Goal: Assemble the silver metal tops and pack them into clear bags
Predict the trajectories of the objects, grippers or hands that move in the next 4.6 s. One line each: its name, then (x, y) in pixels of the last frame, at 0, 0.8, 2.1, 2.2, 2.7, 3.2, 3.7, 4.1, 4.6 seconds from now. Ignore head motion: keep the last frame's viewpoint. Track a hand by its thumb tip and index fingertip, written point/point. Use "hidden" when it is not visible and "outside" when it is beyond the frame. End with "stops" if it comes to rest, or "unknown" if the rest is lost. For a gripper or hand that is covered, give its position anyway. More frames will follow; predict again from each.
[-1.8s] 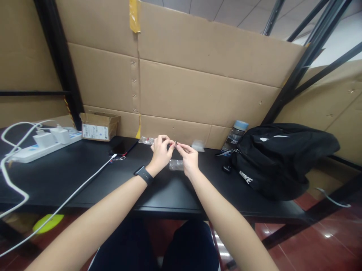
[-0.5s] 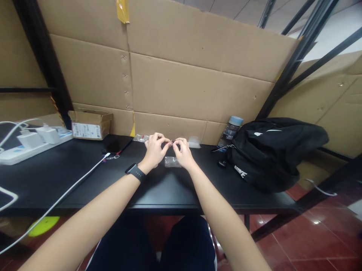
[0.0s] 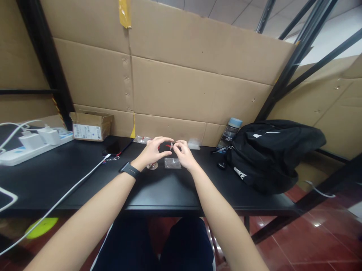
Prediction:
silver metal top with red stem: (171, 145) (167, 150) (185, 161) (186, 161) (171, 152) (175, 152) (181, 154) (184, 150) (186, 149)
silver metal top with red stem: (152, 166) (152, 166) (157, 156) (159, 152) (168, 152) (173, 150) (178, 153) (181, 149) (184, 147)
small clear plastic bag: (173, 163) (173, 163) (173, 163) (173, 163) (173, 163) (173, 163) (179, 166) (183, 162) (184, 162)
left hand: (172, 153)/(173, 142) (168, 156)/(169, 147) (157, 154)/(156, 156) (159, 151)/(159, 152) (168, 150)/(168, 150) (164, 154)/(162, 155) (170, 168)/(175, 169) (170, 168)/(179, 164) (173, 166)/(178, 167)
right hand: (174, 147)/(173, 149) (175, 149)/(174, 153) (189, 162)/(188, 162) (189, 161)/(188, 161) (170, 150)/(172, 150) (172, 152)/(173, 144) (175, 156)/(175, 148) (179, 150)/(180, 143) (181, 149)/(182, 141)

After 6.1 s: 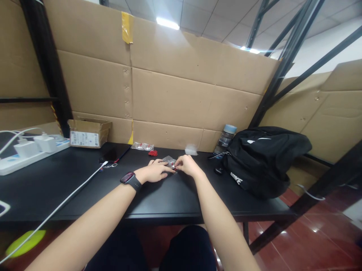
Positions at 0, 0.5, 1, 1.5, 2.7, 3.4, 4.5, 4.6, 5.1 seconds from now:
small clear plastic bag: (170, 163) (171, 167) (170, 165) (170, 164) (172, 165) (169, 162) (166, 159) (166, 156) (160, 149)
left hand: (167, 175)/(175, 172) (161, 176)/(172, 177) (165, 166)/(165, 165) (164, 166)/(164, 166) (167, 165)/(172, 162) (163, 162)/(166, 157) (151, 155)/(153, 149) (155, 156)/(157, 150) (158, 162)/(161, 156)
right hand: (177, 168)/(175, 168) (173, 163)/(173, 158) (174, 167)/(174, 164) (174, 166)/(175, 165) (176, 165)/(176, 162) (175, 162)/(174, 158) (171, 166)/(168, 164) (171, 163)/(168, 161) (165, 155)/(160, 151)

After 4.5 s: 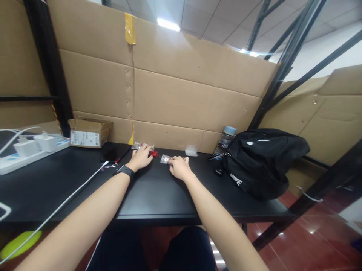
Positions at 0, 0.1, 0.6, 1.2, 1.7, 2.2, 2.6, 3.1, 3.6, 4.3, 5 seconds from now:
small clear plastic bag: (166, 160) (167, 157) (160, 149) stops
small clear plastic bag: hidden hidden hidden hidden (190, 146) (178, 145) (175, 150) stops
silver metal top disc: hidden hidden hidden (182, 160) (182, 160) (183, 159) (183, 159) (183, 159) (184, 159) (170, 155) (167, 157)
red plastic stem: hidden hidden hidden hidden hidden hidden hidden hidden (153, 152) (167, 152) (166, 155)
left hand: (152, 155)/(154, 149) (155, 156)/(158, 150) (159, 162)/(162, 157) (165, 155)/(166, 151) (164, 153)/(168, 157) (150, 153)/(152, 152) (151, 160)/(152, 157) (154, 161)/(153, 162) (154, 153)/(154, 154) (166, 154)/(165, 157) (165, 158)/(166, 159)
right hand: (171, 166)/(168, 165) (171, 164)/(169, 161) (165, 156)/(160, 152) (194, 159)/(191, 158) (192, 160)/(189, 156) (179, 163)/(173, 157) (179, 160)/(176, 162) (183, 161)/(181, 159) (185, 163)/(183, 156) (172, 161)/(171, 150) (167, 162)/(169, 157)

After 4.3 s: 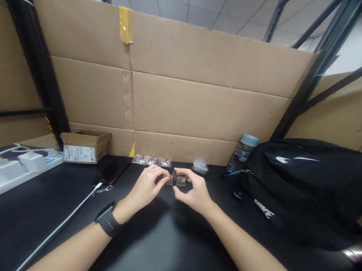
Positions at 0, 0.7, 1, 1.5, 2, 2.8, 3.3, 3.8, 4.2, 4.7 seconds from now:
silver metal top disc: (174, 178) (171, 181) (172, 181) (172, 187) (179, 203) stops
silver metal top disc: hidden hidden (192, 176) (192, 177) (193, 177) (191, 174) (177, 175) (173, 180) (172, 178) (172, 182)
red plastic stem: (170, 178) (169, 180) (171, 180) (173, 186) (179, 200) stops
red plastic stem: hidden hidden hidden hidden hidden (157, 175) (167, 176) (170, 180) stops
left hand: (169, 177)/(169, 180) (168, 181)/(169, 183) (171, 181)/(170, 183) (172, 190)/(174, 189) (153, 182)/(156, 181) (160, 175)/(158, 178) (167, 175)/(166, 171) (170, 179)/(168, 176) (167, 179)/(168, 176) (167, 179)/(170, 179)
right hand: (177, 187)/(176, 172) (170, 189)/(174, 181) (175, 183)/(172, 185) (177, 187)/(176, 190) (190, 178)/(188, 177) (190, 175)/(191, 172) (176, 183)/(178, 172) (172, 188)/(174, 180) (173, 184)/(173, 175) (174, 181)/(172, 185)

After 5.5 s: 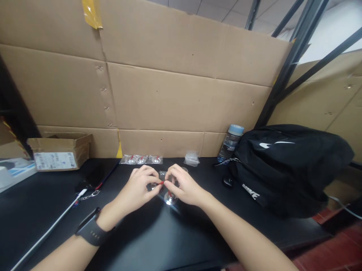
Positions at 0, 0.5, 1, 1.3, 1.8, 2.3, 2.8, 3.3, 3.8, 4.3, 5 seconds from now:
small clear plastic bag: (163, 175) (163, 175) (164, 175) (165, 175) (166, 176) (166, 178) (166, 179) (165, 177) (165, 177) (169, 184) (170, 189)
silver metal top disc: (171, 198) (168, 186) (165, 180) (164, 180) (177, 185) (179, 189) (172, 186) (170, 184) (168, 185) (170, 179) hidden
silver metal top disc: (158, 185) (158, 179) (162, 179) (161, 180) (174, 185) (176, 189) (169, 186) (168, 183) (167, 184) (169, 179) hidden
red plastic stem: (170, 195) (170, 186) (170, 182) (170, 180) (179, 182) (178, 187) (174, 184) hidden hidden hidden hidden
red plastic stem: (162, 183) (155, 177) (158, 179) (158, 179) hidden hidden hidden hidden hidden hidden hidden
left hand: (161, 185)/(162, 188) (158, 178)/(159, 179) (163, 178)/(162, 180) (162, 177)/(163, 179) (162, 193)/(167, 181) (160, 197)/(169, 194) (159, 200)/(168, 201) (161, 200)/(173, 196) (158, 199)/(172, 196) (159, 204)/(175, 201) (165, 193)/(167, 191)
right hand: (166, 185)/(166, 182) (169, 188)/(169, 187) (166, 180)/(162, 170) (162, 197)/(159, 172) (179, 195)/(172, 183) (179, 198)/(180, 194) (173, 197)/(174, 188) (172, 190)/(172, 190) (169, 193)/(172, 187) (172, 182)/(175, 178) (175, 191)/(168, 188)

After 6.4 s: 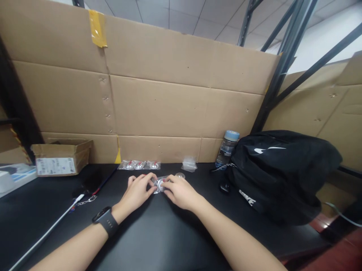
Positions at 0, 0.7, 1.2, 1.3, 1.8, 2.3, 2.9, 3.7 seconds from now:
small clear plastic bag: (159, 185) (163, 164) stops
small clear plastic bag: hidden hidden (188, 162) (187, 160) (160, 194) (161, 196) stops
left hand: (155, 186)/(156, 180) (140, 175)/(145, 173) (140, 176)/(145, 175) (140, 179)/(145, 176) (144, 180)/(145, 181) (138, 183)/(140, 181) (143, 176)/(143, 178) (149, 185)/(153, 187)
right hand: (165, 192)/(160, 187) (164, 172)/(166, 164) (187, 173)/(187, 172) (184, 173)/(183, 168) (168, 183)/(165, 187) (180, 180)/(177, 173) (181, 181)/(180, 175) (174, 182)/(172, 175)

